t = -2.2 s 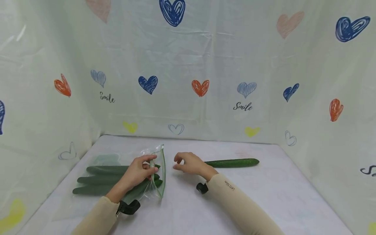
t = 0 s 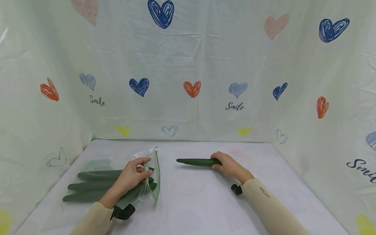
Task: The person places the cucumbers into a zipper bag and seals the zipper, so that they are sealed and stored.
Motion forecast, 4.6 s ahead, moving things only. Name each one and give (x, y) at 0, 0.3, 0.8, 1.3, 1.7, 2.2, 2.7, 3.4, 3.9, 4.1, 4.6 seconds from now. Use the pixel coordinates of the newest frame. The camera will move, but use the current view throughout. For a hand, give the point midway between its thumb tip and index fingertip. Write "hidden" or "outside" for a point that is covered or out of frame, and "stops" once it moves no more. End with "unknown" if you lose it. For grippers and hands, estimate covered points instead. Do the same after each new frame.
green cucumber: (207, 163) (183, 163) (162, 162) (157, 164) (157, 164) (156, 165) (129, 166) (127, 167) (125, 166) stops
right hand: (210, 165) (187, 164) (163, 163) (157, 166) (174, 164) (176, 164) (156, 164) (160, 167) (156, 164) (155, 163) (150, 163)

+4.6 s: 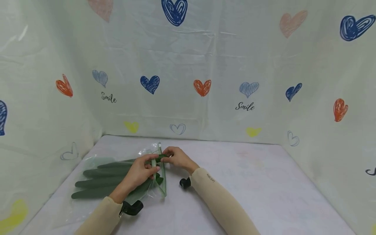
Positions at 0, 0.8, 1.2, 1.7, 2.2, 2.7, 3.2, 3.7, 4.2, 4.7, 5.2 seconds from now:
green cucumber: (109, 192) (109, 192) (109, 192) (109, 192) (109, 192) (109, 192) (109, 192) (106, 193) (104, 194) (122, 191) (122, 191)
right hand: (158, 160) (157, 160) (152, 160) (158, 164) (156, 162) (156, 163) (162, 180) (157, 184) (156, 183) (163, 169) (160, 153)

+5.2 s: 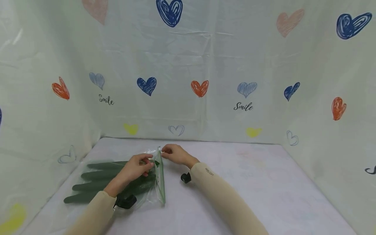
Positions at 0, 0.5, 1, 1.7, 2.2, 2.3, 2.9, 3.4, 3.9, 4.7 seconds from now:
clear zipper bag with green seal: (112, 184) (119, 186) stops
left hand: (150, 161) (145, 148) (151, 150) (152, 149) (152, 149) (152, 148) (151, 147) (149, 144) stops
right hand: (158, 155) (154, 150) (155, 150) (154, 152) (155, 153) (155, 153) (157, 159) (158, 166) (160, 181) (164, 203)

